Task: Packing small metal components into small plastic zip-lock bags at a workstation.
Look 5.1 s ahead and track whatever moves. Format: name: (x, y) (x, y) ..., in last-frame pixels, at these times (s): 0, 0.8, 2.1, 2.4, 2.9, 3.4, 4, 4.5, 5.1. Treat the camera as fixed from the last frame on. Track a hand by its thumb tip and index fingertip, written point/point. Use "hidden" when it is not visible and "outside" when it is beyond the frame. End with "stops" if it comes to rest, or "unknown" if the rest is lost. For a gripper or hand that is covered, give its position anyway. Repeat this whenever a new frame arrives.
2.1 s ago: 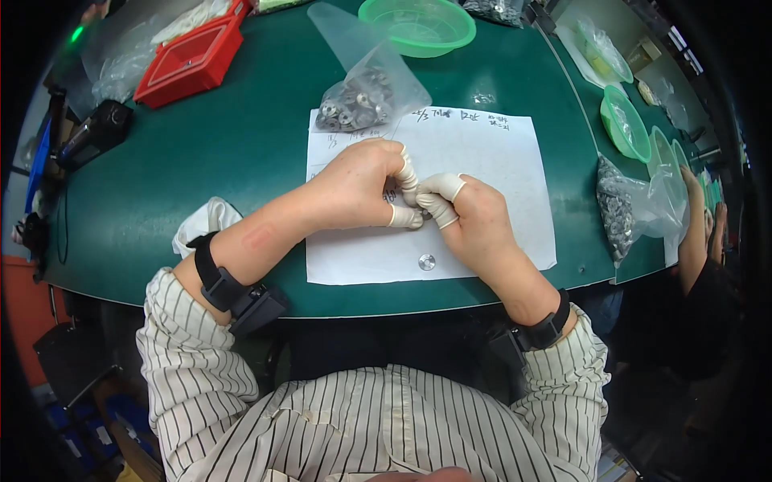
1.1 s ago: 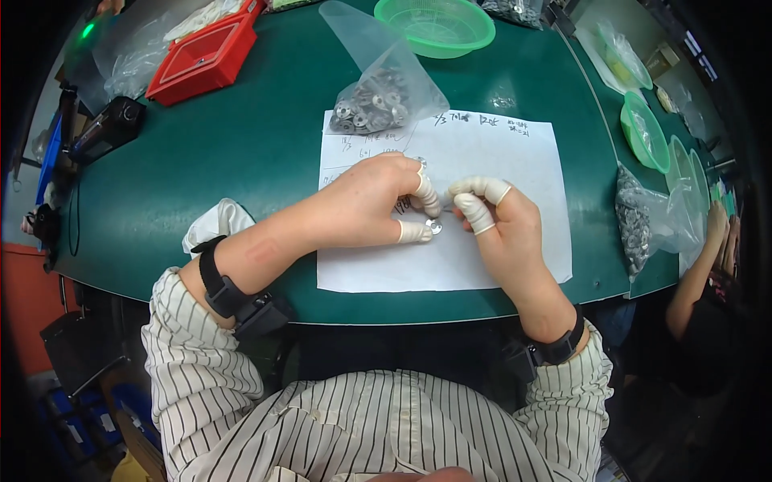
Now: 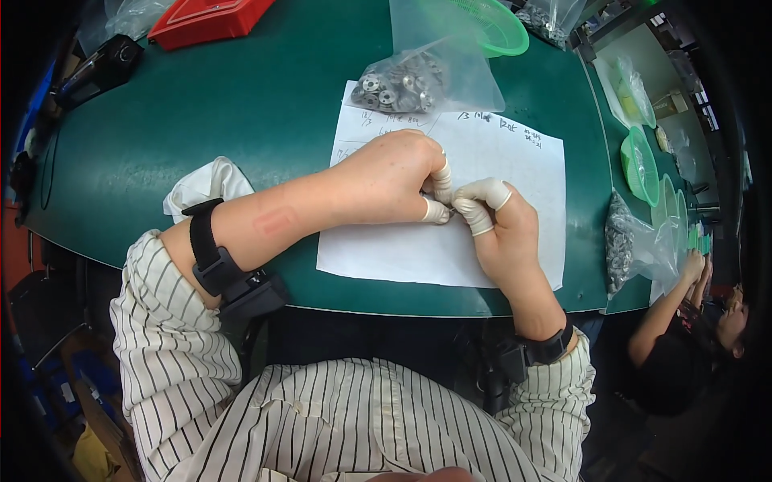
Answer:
thin metal pin tool: (458, 209) (458, 207) (455, 211) (456, 211) (457, 212) (459, 212) (487, 177) (477, 169) (473, 158)
left hand: (437, 218)/(431, 199) (436, 215)/(432, 203) (437, 221)/(429, 201) (436, 219)/(430, 200) (434, 205)/(435, 182) (429, 203)/(433, 185) (431, 198)/(431, 182) (414, 156)/(422, 135) (420, 169)/(428, 148)
right hand: (452, 207)/(456, 203) (468, 195)/(466, 189) (460, 198)/(460, 193) (456, 200)/(458, 195) (450, 205)/(453, 202) (460, 199)/(460, 193) (499, 160)/(494, 157) (488, 150)/(486, 152) (485, 141)/(482, 142)

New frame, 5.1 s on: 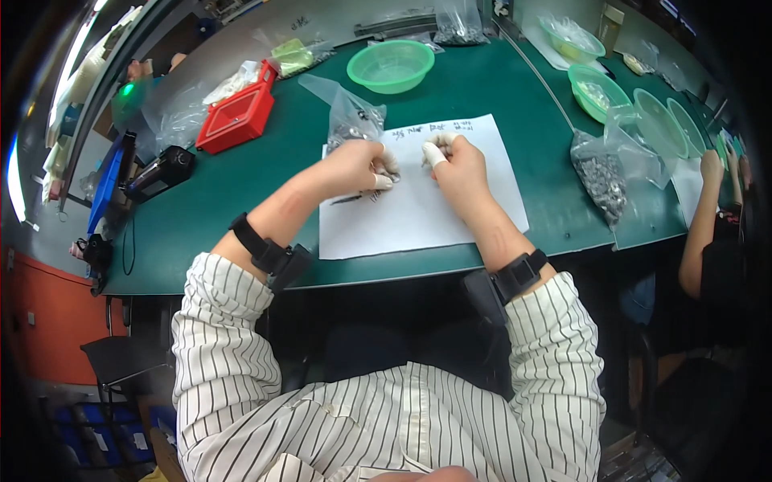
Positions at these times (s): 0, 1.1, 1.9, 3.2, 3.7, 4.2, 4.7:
thin metal pin tool: (425, 164) hidden hidden (435, 163) (449, 151) (456, 146) (461, 143)
left hand: (390, 186)/(393, 171) (331, 95)/(323, 88) (344, 110)/(338, 103) (497, 290)/(481, 262) (490, 280)/(488, 247) (495, 278)/(490, 242) (485, 291)/(468, 246)
right hand: (426, 148)/(428, 150) (433, 148)/(432, 154) (431, 149)/(430, 157) (434, 143)/(434, 149) (452, 134)/(448, 140) (463, 130)/(458, 134) (468, 128)/(462, 130)

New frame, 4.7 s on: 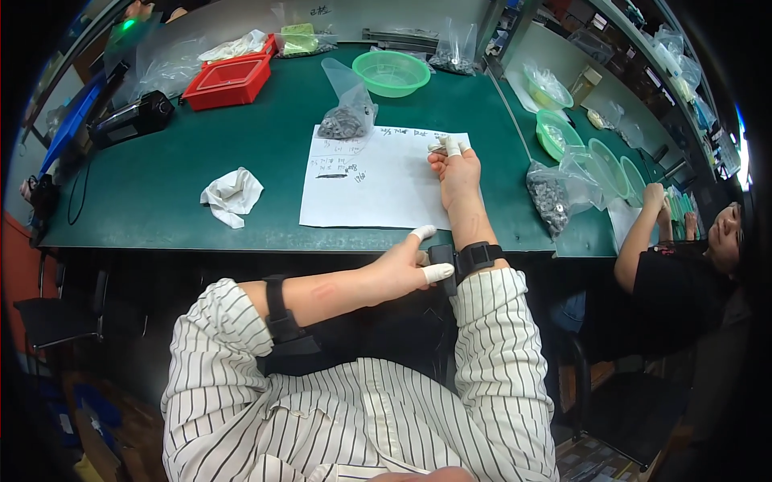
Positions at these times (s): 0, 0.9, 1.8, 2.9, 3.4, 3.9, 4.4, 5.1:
thin metal pin tool: (435, 149) (434, 166) (433, 170) (433, 169) (429, 167) (425, 170) hidden hidden
left hand: (446, 272)/(428, 237) (347, 151)/(344, 148) (345, 151)/(343, 150) (347, 148)/(343, 149) (340, 145)/(337, 146) (341, 147)/(338, 150) (335, 154)/(332, 155) (328, 150)/(327, 149)
right hand: (446, 138)/(439, 139) (438, 150)/(433, 155) (443, 150)/(437, 156) (440, 153)/(436, 157) (435, 152)/(430, 157) (433, 155)/(428, 162) (419, 151)/(418, 157) unknown

